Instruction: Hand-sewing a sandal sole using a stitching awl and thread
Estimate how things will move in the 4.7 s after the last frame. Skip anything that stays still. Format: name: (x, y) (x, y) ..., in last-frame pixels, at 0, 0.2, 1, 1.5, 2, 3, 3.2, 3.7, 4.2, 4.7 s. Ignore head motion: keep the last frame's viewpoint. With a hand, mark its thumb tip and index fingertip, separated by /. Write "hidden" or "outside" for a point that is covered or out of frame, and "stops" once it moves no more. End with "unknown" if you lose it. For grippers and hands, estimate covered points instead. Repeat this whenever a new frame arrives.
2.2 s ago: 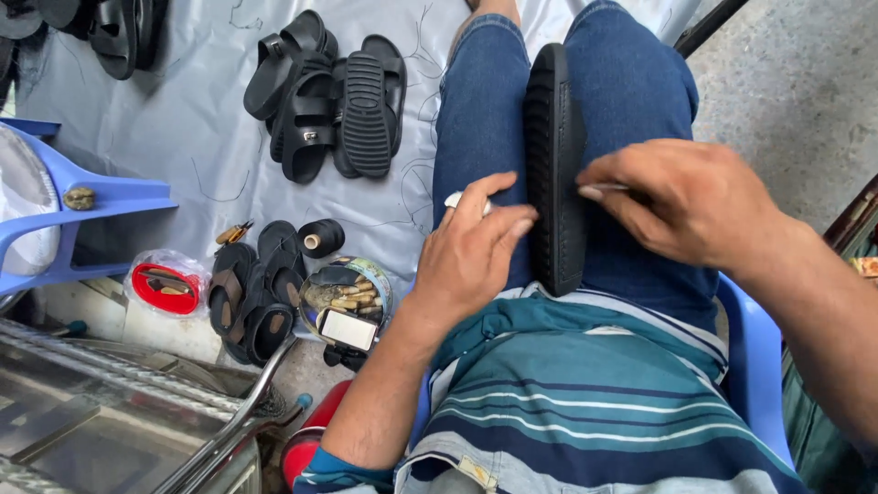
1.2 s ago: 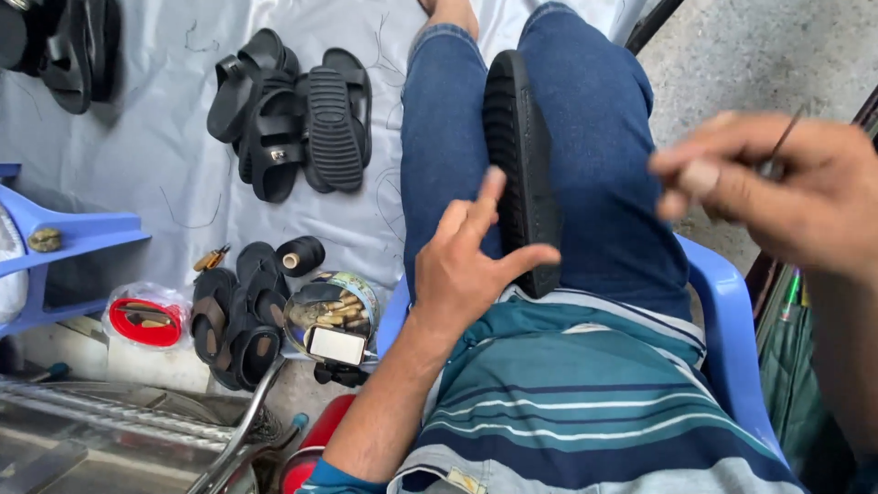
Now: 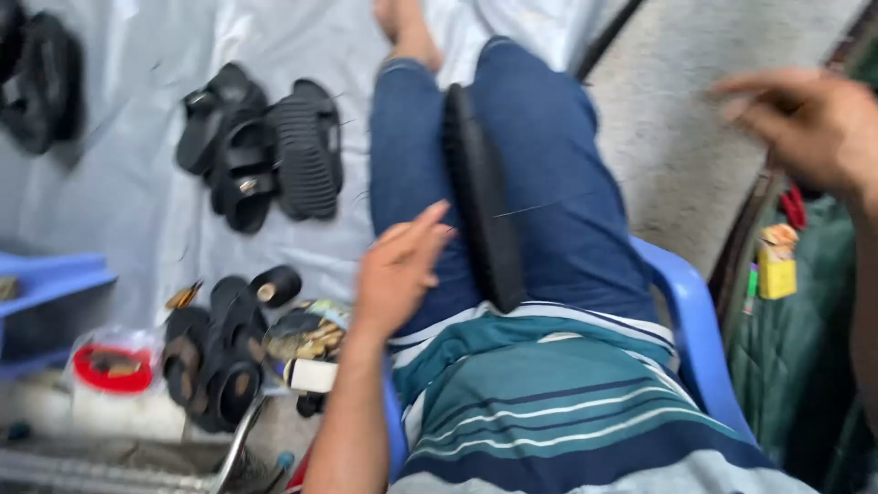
black rubber sandal: (483, 198) (483, 198) (483, 198) (488, 196) (481, 218) (497, 199) (498, 201) (499, 194) (500, 191) (514, 188)
stitching awl: outside outside (864, 116) (656, 160) (527, 240) (517, 215) (518, 216) (519, 215) stops
black sewing thread: (528, 209) (529, 212) (519, 218) (563, 199) hidden hidden hidden hidden hidden (482, 236)
left hand: (431, 236)/(438, 207) (318, 230)/(339, 232) (457, 241)/(454, 210) (543, 256)/(471, 173) (530, 272)/(463, 202) (502, 248)/(484, 232) (501, 247)/(484, 231) (510, 242)/(496, 228) (511, 244)/(492, 230) (452, 275)/(459, 266)
right hand: (746, 111)/(728, 91) (849, 130)/(875, 118) (787, 133)/(874, 108) (642, 180)/(640, 135) (534, 251)/(520, 215) (565, 225)/(512, 206) (563, 226)/(511, 206) (566, 231)/(523, 202) (540, 213)/(521, 206) (557, 212)/(530, 201)

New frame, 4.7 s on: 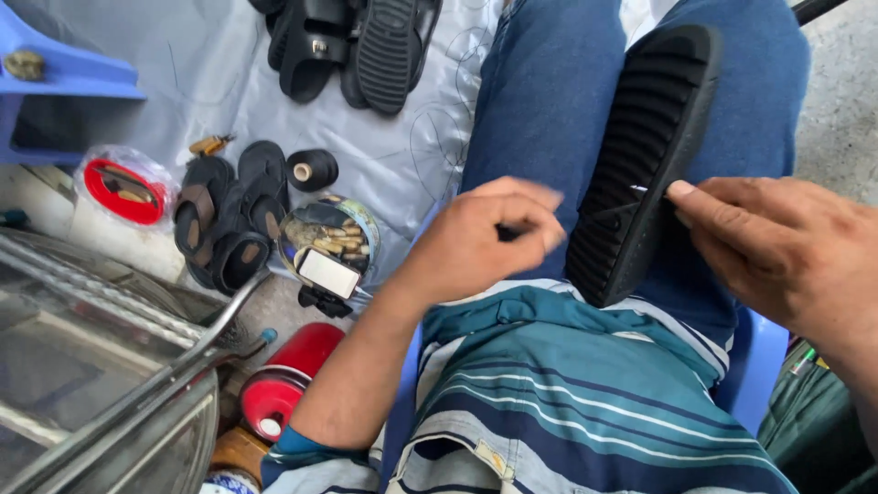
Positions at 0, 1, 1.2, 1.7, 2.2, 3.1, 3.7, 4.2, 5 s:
stitching awl: (648, 191) (713, 204) (754, 215) (814, 236) (727, 184) (733, 209) (656, 190) (650, 188) (644, 182)
black sewing thread: (610, 210) (702, 211) (697, 203) (670, 232) (682, 187) (533, 189) hidden hidden (618, 198)
left hand: (555, 239)/(567, 233) (672, 227)/(686, 190) (663, 206)/(673, 192) (622, 234)/(636, 229) (598, 260)/(615, 265) (455, 134)/(458, 131) (627, 219)/(627, 192) (626, 219)/(631, 198) (582, 227)/(598, 226)
right hand: (694, 211)/(673, 189) (787, 249)/(733, 185) (706, 242)/(701, 185) (710, 234)/(705, 230) (698, 189)/(697, 175) (752, 245)/(719, 170) (707, 214)/(661, 171) (689, 203)/(664, 178) (687, 207)/(675, 178)

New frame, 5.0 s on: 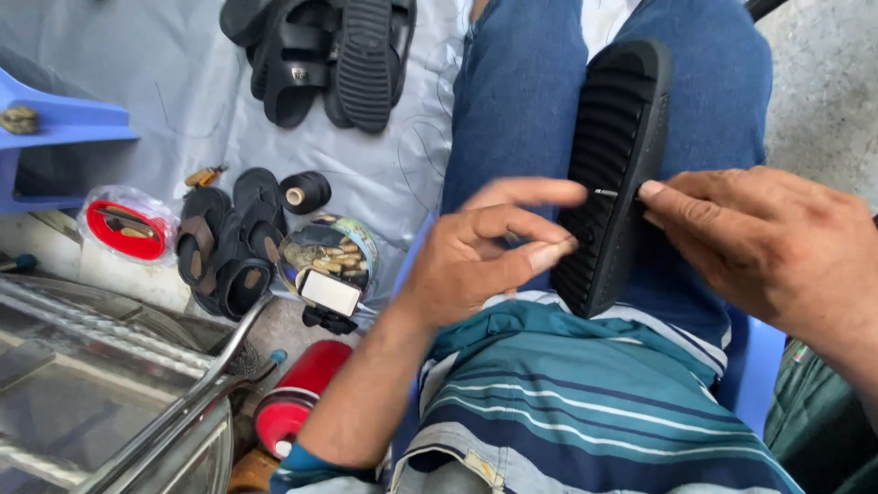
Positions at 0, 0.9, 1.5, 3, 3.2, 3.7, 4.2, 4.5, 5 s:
stitching awl: (615, 195) (629, 208) (637, 216) hidden (637, 194) (629, 188) (631, 182) (609, 182) (607, 183)
black sewing thread: (583, 220) (666, 236) (578, 207) (656, 195) hidden hidden hidden hidden hidden
left hand: (551, 251)/(566, 249) (648, 230)/(662, 180) (596, 246)/(607, 239) (423, 170)/(424, 155) (591, 230)/(583, 184) (605, 232)/(598, 197) (611, 227)/(615, 202) (613, 230)/(614, 201) (596, 237)/(620, 232)
right hand: (659, 216)/(643, 189) (776, 225)/(712, 174) (633, 238)/(649, 230) (830, 179)/(817, 120) (699, 226)/(647, 176) (692, 215)/(634, 173) (675, 206)/(645, 172) (653, 193)/(653, 180) (667, 211)/(640, 180)

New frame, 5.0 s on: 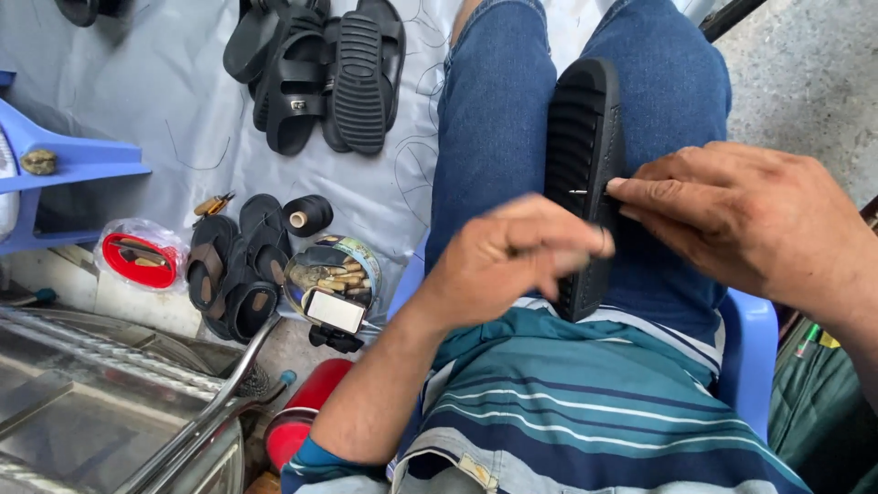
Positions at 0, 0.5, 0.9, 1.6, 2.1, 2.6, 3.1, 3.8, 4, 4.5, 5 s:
stitching awl: (583, 191) (636, 191) (680, 190) (716, 189) (695, 207) (669, 194) (682, 172) (606, 187) (605, 183) (592, 178) (579, 174)
black sewing thread: hidden (632, 201) (654, 196) (648, 193) (605, 226) (618, 190) (603, 171) hidden hidden hidden hidden
left hand: (569, 242)/(592, 235) (564, 224)/(609, 165) (624, 213)/(626, 176) (622, 214)/(630, 179) (573, 239)/(583, 235) (539, 231)/(556, 207) (555, 234)/(575, 180) (579, 227)/(565, 185) (587, 229)/(572, 194) (587, 218)/(585, 197) (595, 221)/(588, 194)
right hand: (641, 215)/(613, 186) (737, 206)/(666, 167) (745, 210)/(674, 177) (675, 207)/(662, 189) (626, 237)/(622, 215) (650, 193)/(639, 175) (623, 172)/(617, 164) (672, 211)/(611, 172) (669, 208)/(611, 168) (649, 209)/(616, 174) (621, 186)/(620, 171)

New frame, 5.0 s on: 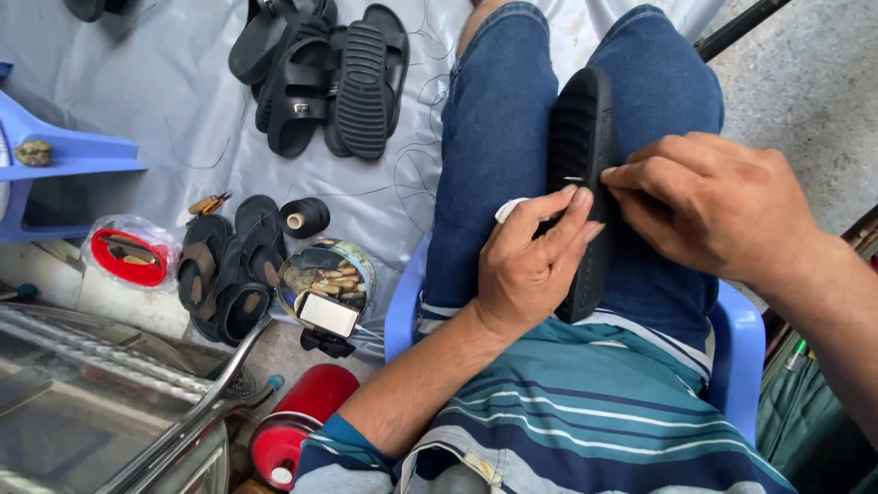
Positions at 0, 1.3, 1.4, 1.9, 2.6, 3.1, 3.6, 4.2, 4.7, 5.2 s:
black rubber sandal: (582, 192) (583, 208) (581, 210) (579, 204) (581, 209) (579, 206) stops
stitching awl: (579, 180) (668, 180) (714, 193) (623, 204) (696, 151) (790, 81) (678, 139) (600, 179) (589, 178) (577, 177)
black sewing thread: hidden (645, 191) (632, 195) (561, 195) (592, 207) (663, 125) (618, 177) hidden hidden hidden
left hand: (594, 226)/(588, 198) (612, 208)/(622, 178) (602, 196)/(611, 183) (573, 235)/(582, 226) (549, 222)/(567, 182) (577, 249)/(576, 184) (403, 159)/(410, 149) (587, 224)/(572, 186) (583, 219)/(583, 192) (588, 224)/(585, 194)
right hand: (618, 192)/(618, 178) (715, 223)/(669, 149) (675, 220)/(649, 145) (625, 215)/(625, 196) (672, 233)/(655, 237) (784, 48)/(760, 67) (836, 118)/(814, 87) (664, 202)/(605, 165) (643, 208)/(613, 165) (622, 188)/(605, 171)

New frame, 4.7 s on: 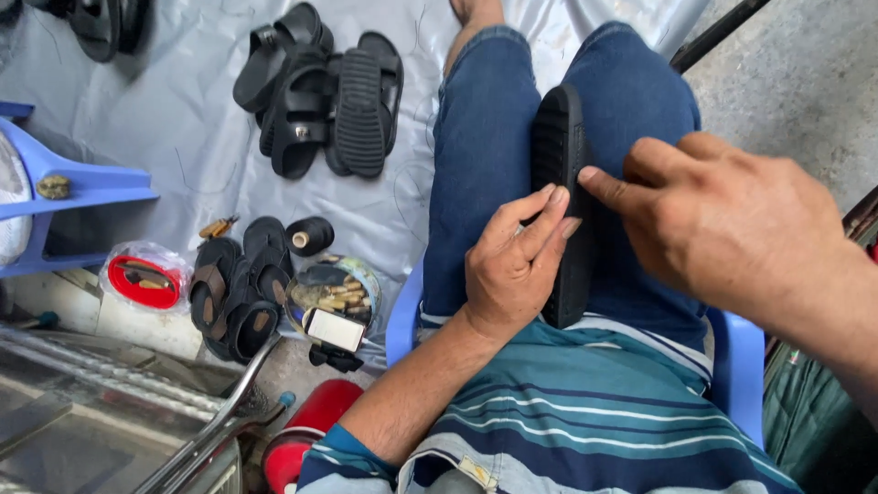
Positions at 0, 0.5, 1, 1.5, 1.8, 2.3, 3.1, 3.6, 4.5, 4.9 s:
stitching awl: (572, 181) (560, 181) (564, 183) (621, 178) (659, 175) (614, 190) (637, 166) (651, 191) (585, 174) (581, 171)
black sewing thread: hidden hidden hidden (627, 170) (617, 176) (544, 187) (581, 170) (581, 174) hidden hidden
left hand: (569, 221)/(565, 195) (574, 225)/(566, 196) (547, 214)/(566, 204) (560, 213)/(582, 154) (593, 193)/(599, 175) (571, 229)/(572, 220) (522, 291)/(533, 303) (521, 219)/(552, 171) (568, 223)/(551, 183) (568, 222)/(563, 191)
right hand: (625, 208)/(594, 168) (604, 190)/(586, 173) (619, 206)/(586, 174) (723, 195)/(653, 156) (683, 214)/(638, 137) (611, 200)/(624, 180) (607, 175)/(600, 163) (622, 183)/(598, 171) (649, 194)/(587, 161) (624, 192)/(589, 160)

